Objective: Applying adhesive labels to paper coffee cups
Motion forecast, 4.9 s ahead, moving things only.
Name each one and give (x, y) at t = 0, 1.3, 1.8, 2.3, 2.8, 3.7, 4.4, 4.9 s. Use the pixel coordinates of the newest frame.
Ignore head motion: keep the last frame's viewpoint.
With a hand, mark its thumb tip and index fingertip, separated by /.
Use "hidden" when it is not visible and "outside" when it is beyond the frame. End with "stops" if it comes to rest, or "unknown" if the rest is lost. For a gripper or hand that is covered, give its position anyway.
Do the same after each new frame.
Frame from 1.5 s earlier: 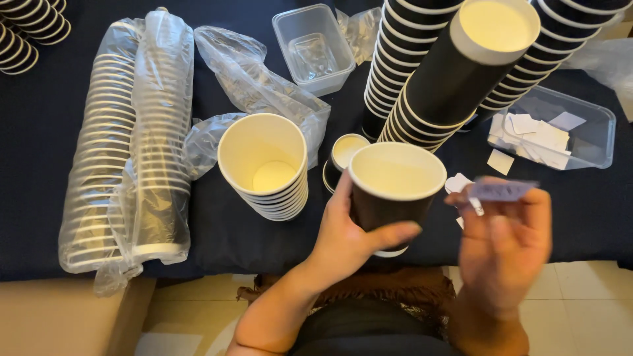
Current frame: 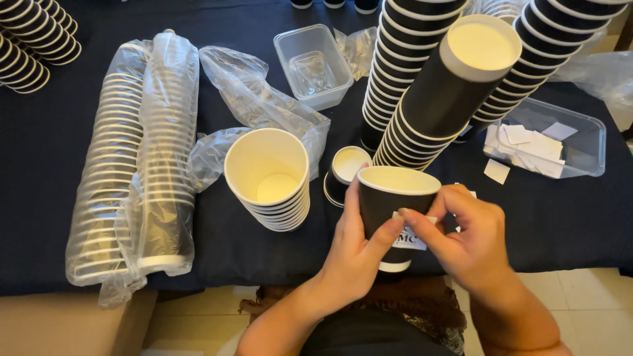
black paper coffee cup: (396, 213) (221, 138) (259, 165) stops
square white MC logo sticker: hidden hidden (457, 195) (476, 181) (424, 227) (401, 227) stops
left hand: (395, 220)/(366, 166) (297, 164)/(131, 162) (261, 279)/(220, 289) (359, 306)/(338, 288) (424, 247)/(425, 226) (411, 250)/(398, 223) (412, 254)/(398, 225) (411, 255)/(399, 227)
right hand: (407, 213)/(438, 231) (540, 188)/(504, 198) (453, 209)/(465, 183) (490, 189)/(492, 186) (435, 244)/(443, 229) (423, 252)/(419, 249) stops

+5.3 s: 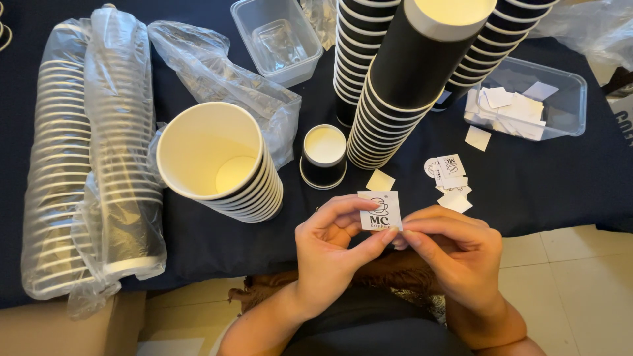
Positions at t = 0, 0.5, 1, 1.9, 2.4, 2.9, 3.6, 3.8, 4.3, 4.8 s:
black paper coffee cup: (323, 155) (323, 155) (323, 155) (323, 155) (323, 155) (323, 155) (329, 160) (359, 193) (473, 170) (413, 233)
square white MC logo sticker: (380, 211) (381, 210) (381, 209) (379, 210) (418, 187) (429, 178) (304, 111) (337, 150) (588, 110) (477, 154)
white sticker backing paper: hidden hidden hidden (420, 201) (533, 104) hidden hidden hidden hidden hidden
left hand: (392, 236)/(377, 208) (392, 236)/(377, 208) (392, 234)/(378, 206) (356, 206)/(362, 222) (406, 202)/(401, 192) (433, 210)/(431, 197) (354, 188)/(297, 145) (371, 213)/(333, 162) (392, 213)/(357, 152) (394, 253)/(360, 191)
right hand: (406, 232)/(400, 231) (406, 232)/(400, 231) (406, 231)/(400, 230) (449, 204)/(447, 207) (537, 96)/(553, 111) (438, 185)/(438, 181) (309, 149)/(316, 117) (336, 184)/(354, 155) (543, 164)/(610, 135) (488, 184)/(471, 164)

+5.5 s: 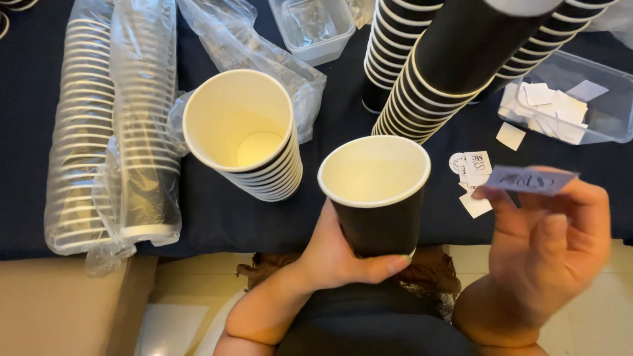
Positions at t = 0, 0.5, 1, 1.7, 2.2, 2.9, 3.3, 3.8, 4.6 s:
black paper coffee cup: (377, 198) (394, 197) (386, 195) (376, 195) (353, 143) (340, 155) (339, 148) stops
square white MC logo sticker: (528, 180) (420, 237) (398, 224) (383, 213) hidden hidden hidden hidden hidden
square white MC logo sticker: hidden hidden hidden hidden hidden (482, 163) (484, 160) (470, 178) (431, 197)
left hand: (402, 259)/(376, 166) (387, 256)/(356, 148) (406, 235)/(353, 148) (358, 204)/(344, 151) (378, 187)/(326, 132) (352, 191)/(302, 146) (333, 222)/(326, 194) (330, 227)/(332, 217) (414, 229)/(423, 214)
right hand: (557, 222)/(552, 185) (446, 219)/(446, 230) (417, 208)/(427, 221) (381, 238)/(413, 210) (421, 173)/(430, 165) (470, 169)/(496, 142) (477, 165)/(503, 142) (457, 185)/(477, 163) (433, 207)/(439, 195)

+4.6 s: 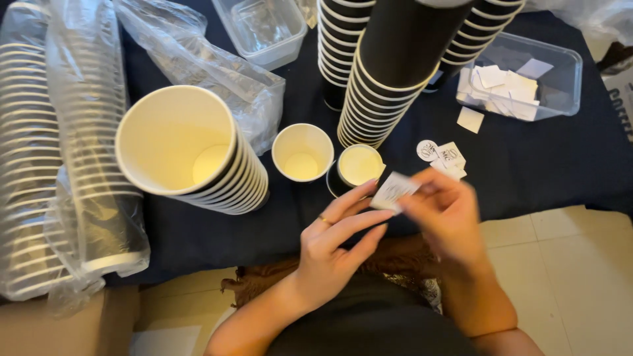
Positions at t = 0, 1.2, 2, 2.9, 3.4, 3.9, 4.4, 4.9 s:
square white MC logo sticker: (396, 193) (341, 210) (342, 211) (347, 204) (365, 209) (333, 192) (370, 204) (398, 186)
left hand: (381, 228)/(387, 212) (355, 228)/(342, 203) (356, 230)/(345, 204) (362, 223)/(358, 204) (353, 211)/(354, 211) (301, 203)/(307, 203) (367, 231)/(358, 227) (319, 216)/(316, 209)
right hand: (400, 202)/(406, 190) (371, 223)/(369, 224) (370, 224)/(370, 227) (374, 219)/(373, 221) (388, 222)/(385, 219) (528, 73)/(532, 79) (380, 206)/(385, 206) (346, 184)/(368, 144)

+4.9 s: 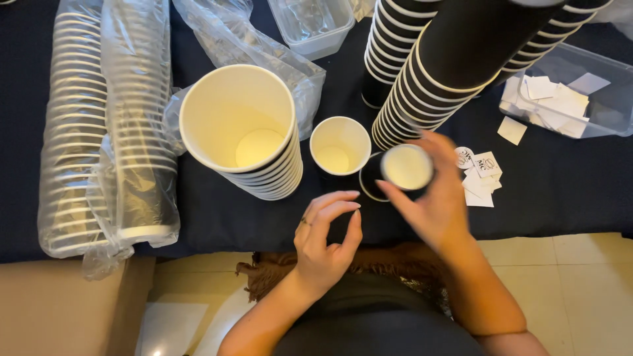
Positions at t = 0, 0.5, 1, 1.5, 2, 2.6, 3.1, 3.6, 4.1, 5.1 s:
black paper coffee cup: (396, 173) (387, 228) (384, 197) (390, 197) (394, 202) (398, 205) (381, 205) (384, 177) (339, 135) (337, 144)
square white MC logo sticker: (442, 190) (477, 174) (439, 223) (403, 210) (407, 204) (410, 221) (386, 210) (381, 219) hidden hidden
left hand: (357, 212)/(354, 205) (412, 278)/(399, 185) (397, 217)/(379, 169) (374, 201)/(386, 166) (391, 203)/(391, 176) (397, 222)/(377, 165) (363, 206)/(368, 168) (331, 229)/(329, 171) (325, 239)/(325, 226) (370, 222)/(379, 209)
right hand: (383, 183)/(412, 145) (444, 250)/(474, 189) (463, 218)/(460, 214) (411, 203)/(424, 207) (400, 177)/(434, 194) (394, 205)/(441, 228) (387, 223)/(433, 242) (365, 228)/(435, 137) (322, 177)/(373, 105) (487, 162)/(489, 158)

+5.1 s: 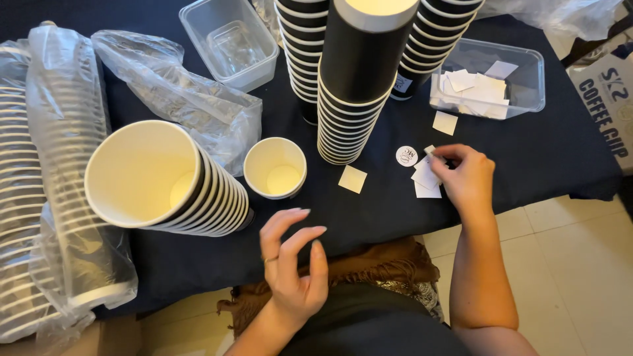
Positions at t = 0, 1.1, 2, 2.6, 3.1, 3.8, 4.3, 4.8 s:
square white MC logo sticker: (432, 153) (309, 212) (309, 217) stops
left hand: (313, 244)/(320, 229) (324, 231)/(311, 211) (325, 238)/(312, 216) stops
right hand: (432, 159)/(434, 154) (341, 226)/(340, 224) (342, 229)/(341, 232) stops

